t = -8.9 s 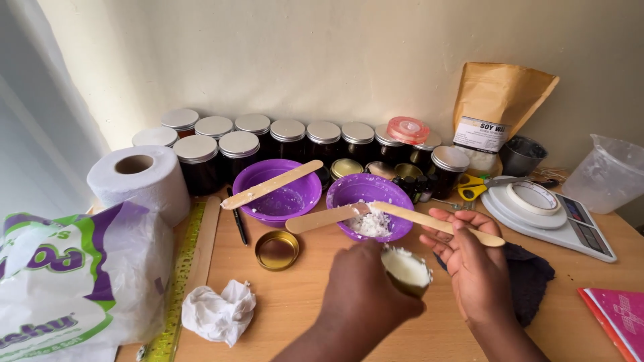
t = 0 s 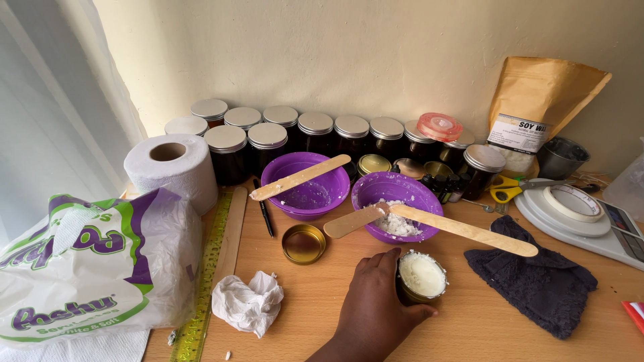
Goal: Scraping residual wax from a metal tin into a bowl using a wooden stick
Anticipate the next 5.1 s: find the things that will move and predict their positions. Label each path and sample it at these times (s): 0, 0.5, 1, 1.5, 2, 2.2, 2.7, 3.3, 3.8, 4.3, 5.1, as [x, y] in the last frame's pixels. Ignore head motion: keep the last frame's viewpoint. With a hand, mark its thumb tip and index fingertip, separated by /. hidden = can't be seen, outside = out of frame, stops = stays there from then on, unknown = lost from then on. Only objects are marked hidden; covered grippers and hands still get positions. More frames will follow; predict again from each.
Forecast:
light wooden stick: [463, 229] [463, 229] [463, 229] [462, 228] [535, 250] [548, 270] [510, 282] [501, 272] [544, 281] [518, 272] [541, 270]
left hand: [436, 315]/[398, 249] [437, 316]/[401, 250] [438, 312]/[405, 250] [436, 310]/[405, 249] [437, 321]/[405, 245] [430, 305]/[407, 256] [438, 317]/[410, 254] [436, 318]/[410, 260] [437, 315]/[413, 256] [436, 320]/[412, 261] [425, 317]/[414, 256]

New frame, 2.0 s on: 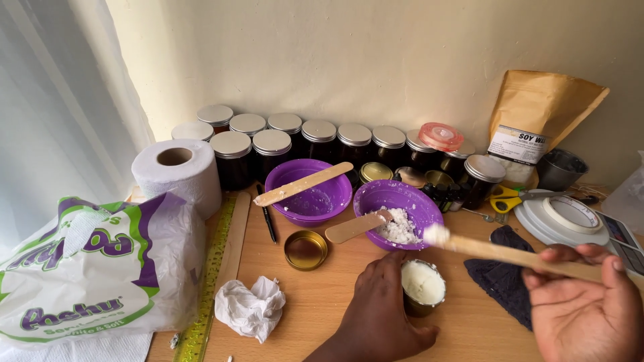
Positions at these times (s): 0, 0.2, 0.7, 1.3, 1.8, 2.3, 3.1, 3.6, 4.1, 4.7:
light wooden stick: [533, 260] [546, 281] [508, 292] [500, 282] [541, 291] [517, 282] [539, 280] [513, 290] [500, 283] [541, 284]
left hand: [436, 329]/[406, 253] [430, 314]/[407, 264] [437, 325]/[410, 262] [435, 327]/[410, 268] [436, 324]/[414, 263] [436, 328]/[412, 268] [425, 325]/[414, 264] [436, 334]/[415, 269] [438, 339]/[416, 269] [444, 345]/[415, 268]
right hand: [613, 259]/[585, 253] [603, 263]/[594, 250] [526, 278]/[514, 280] [538, 259]/[527, 262] [573, 273]/[555, 273] [550, 264]/[539, 267] [585, 264]/[567, 265] [542, 277]/[527, 275] [535, 263]/[528, 266] [593, 266]/[570, 265]

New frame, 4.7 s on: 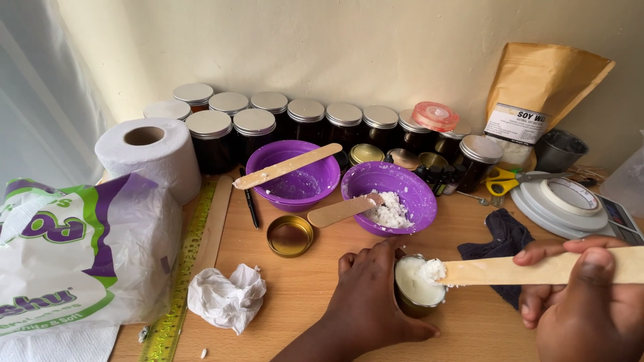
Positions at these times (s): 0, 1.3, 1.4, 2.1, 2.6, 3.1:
light wooden stick: [543, 269] [517, 243] [508, 238] [422, 238] [445, 227] [433, 235]
darker wooden stick: [344, 209] [344, 209] [344, 211] [363, 200] [354, 193] [383, 214]
left hand: [435, 336]/[406, 255] [380, 237]/[372, 244] [360, 221]/[354, 232] [334, 193]/[351, 226] [329, 178]/[344, 216] [379, 217]/[373, 180]
right hand: [598, 249]/[573, 249] [580, 245]/[557, 241] [568, 246]/[539, 236] [439, 272]/[415, 253] [461, 247]/[439, 233] [452, 279]/[430, 257]

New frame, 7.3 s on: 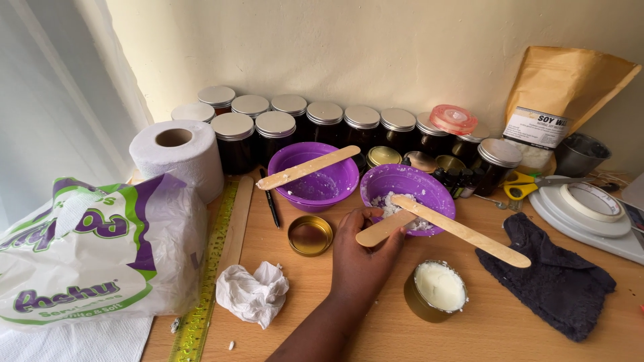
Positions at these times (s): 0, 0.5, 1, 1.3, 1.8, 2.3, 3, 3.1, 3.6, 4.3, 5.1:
light wooden stick: [461, 231] [461, 231] [461, 231] [461, 231] [439, 214] [445, 211] [472, 225] [478, 228] [491, 233] [510, 240] [483, 218]
darker wooden stick: [387, 226] [388, 226] [386, 226] [390, 225] [389, 222] [387, 219] [401, 221] [398, 222] [390, 220] [379, 213] [370, 212]
left hand: [402, 230]/[384, 218] [401, 231]/[385, 218] [401, 231]/[385, 219] [395, 222]/[388, 221] [380, 218]/[386, 215] [370, 209]/[385, 208] [395, 217]/[400, 216] [395, 216]/[400, 215] [386, 212]/[392, 214] [371, 204]/[380, 206] [376, 206]/[377, 209]

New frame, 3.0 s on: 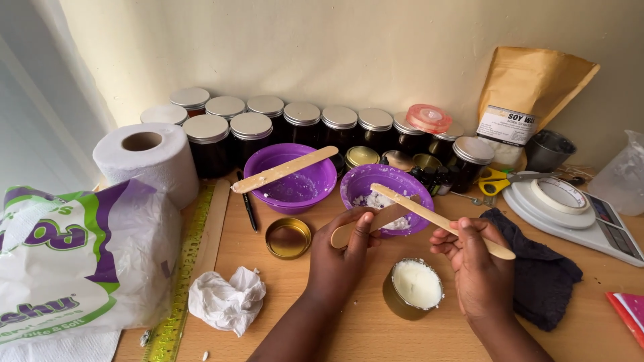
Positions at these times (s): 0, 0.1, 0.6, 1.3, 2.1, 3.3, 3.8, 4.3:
light wooden stick: [442, 221] [448, 224] [459, 229] [477, 235] [453, 215] [385, 183] stops
darker wooden stick: [375, 220] [372, 221] [364, 219] [353, 212] [344, 212] stops
small white wax clump: hidden hidden hidden [338, 161] [337, 155] [340, 157] [346, 147] [367, 184]
left hand: [369, 216]/[375, 215] [369, 215]/[375, 214] [360, 211]/[367, 213] [345, 204]/[355, 206] [349, 205]/[351, 209] [352, 203]/[352, 208] [353, 203]/[353, 207] [346, 203]/[351, 208]
right hand: [464, 221]/[453, 228] [474, 222]/[461, 230] [490, 229]/[474, 235] [516, 235]/[501, 239] [506, 226]/[506, 219] [343, 167]/[338, 148] [346, 156]/[343, 145] [449, 142]/[452, 128]

